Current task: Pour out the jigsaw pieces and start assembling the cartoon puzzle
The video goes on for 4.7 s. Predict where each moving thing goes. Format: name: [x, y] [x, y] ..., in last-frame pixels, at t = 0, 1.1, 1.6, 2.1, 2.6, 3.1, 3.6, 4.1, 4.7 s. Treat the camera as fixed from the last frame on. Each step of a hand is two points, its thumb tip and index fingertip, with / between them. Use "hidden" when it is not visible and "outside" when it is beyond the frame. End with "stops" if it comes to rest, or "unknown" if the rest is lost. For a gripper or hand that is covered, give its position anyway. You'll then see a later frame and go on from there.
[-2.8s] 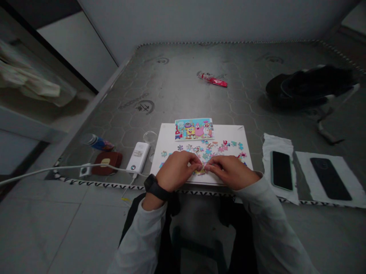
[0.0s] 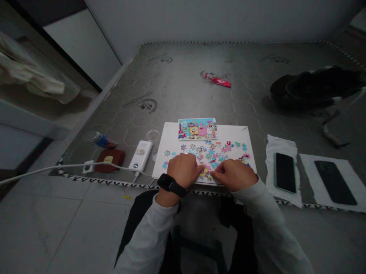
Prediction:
left hand: [204, 166]/[194, 168] [204, 166]/[195, 171] [206, 168]/[198, 170] [206, 169]/[198, 170] [205, 167]/[198, 168] [198, 157]/[189, 159] [196, 161]/[187, 162] [197, 163]/[189, 165] [195, 163]/[188, 166]
right hand: [212, 172]/[217, 176] [211, 172]/[217, 175] [211, 179]/[214, 179] [210, 182]/[214, 182] [210, 180]/[214, 182] [216, 163]/[222, 166] [221, 163]/[229, 166] [217, 167]/[223, 168] [220, 171]/[225, 175]

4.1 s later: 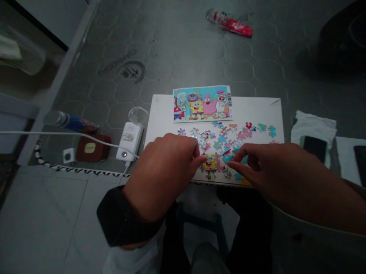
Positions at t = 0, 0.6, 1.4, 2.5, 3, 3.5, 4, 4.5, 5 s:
left hand: [202, 158]/[190, 159] [199, 159]/[188, 163] [202, 161]/[195, 165] [200, 159]/[192, 163] stops
right hand: [233, 163]/[240, 164] [236, 170]/[242, 173] [232, 175]/[235, 180] [235, 171]/[239, 178] [244, 171]/[247, 175] stops

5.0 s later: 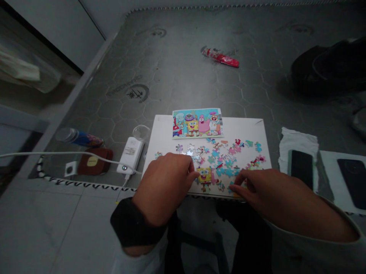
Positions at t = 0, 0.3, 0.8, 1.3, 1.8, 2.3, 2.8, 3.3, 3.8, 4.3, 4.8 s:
multicolored jigsaw piece: hidden hidden hidden hidden [201, 153] [204, 162] [196, 177] [197, 179] [196, 175] [195, 175] [201, 186]
left hand: [194, 172]/[188, 176] [196, 168]/[187, 173] [185, 150]/[178, 153] [201, 154]/[197, 149] [200, 153]/[199, 149] [201, 160]/[202, 161] [192, 184]/[196, 179] [195, 182]/[201, 185] [195, 182]/[199, 177] [196, 181]/[196, 177] [200, 183]/[194, 182]
right hand: [235, 185]/[238, 189] [237, 183]/[241, 187] [236, 182]/[239, 187] [238, 183]/[241, 187] [240, 184]/[242, 188] [234, 187]/[238, 189] [214, 185]/[219, 184] [212, 184]/[217, 182] stops

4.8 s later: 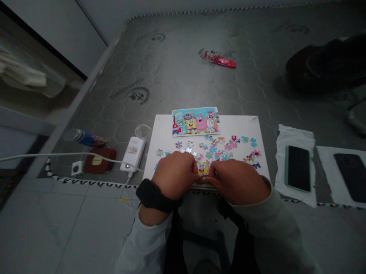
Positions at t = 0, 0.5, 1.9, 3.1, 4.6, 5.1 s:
left hand: [199, 177]/[193, 176] [195, 172]/[189, 174] [198, 177]/[189, 175] [172, 144]/[169, 150] [185, 147]/[182, 147] [186, 146]/[182, 146]
right hand: [209, 177]/[214, 176] [209, 177]/[214, 176] [222, 176]/[227, 175] [248, 155]/[253, 158] [263, 143]/[263, 139] [252, 143]/[253, 140]

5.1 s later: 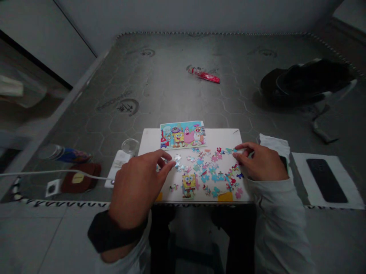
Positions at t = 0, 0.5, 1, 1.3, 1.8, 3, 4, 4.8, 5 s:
turquoise jigsaw piece: [235, 152] [234, 152] [198, 162] [188, 172] [189, 169] [229, 158] [240, 162] [238, 160] [235, 157]
left hand: [172, 162]/[169, 162] [171, 162]/[167, 162] [186, 173]/[184, 169] [188, 177]/[187, 174] [189, 174]/[188, 166] [168, 173]/[166, 175] [170, 168]/[167, 170] stops
right hand: [235, 154]/[236, 151] [234, 154]/[236, 151] [201, 165]/[197, 162] [192, 171]/[191, 168] [192, 170]/[192, 166] [230, 154]/[232, 154] [241, 161]/[244, 161] [240, 160]/[241, 160] [237, 159]/[238, 158]

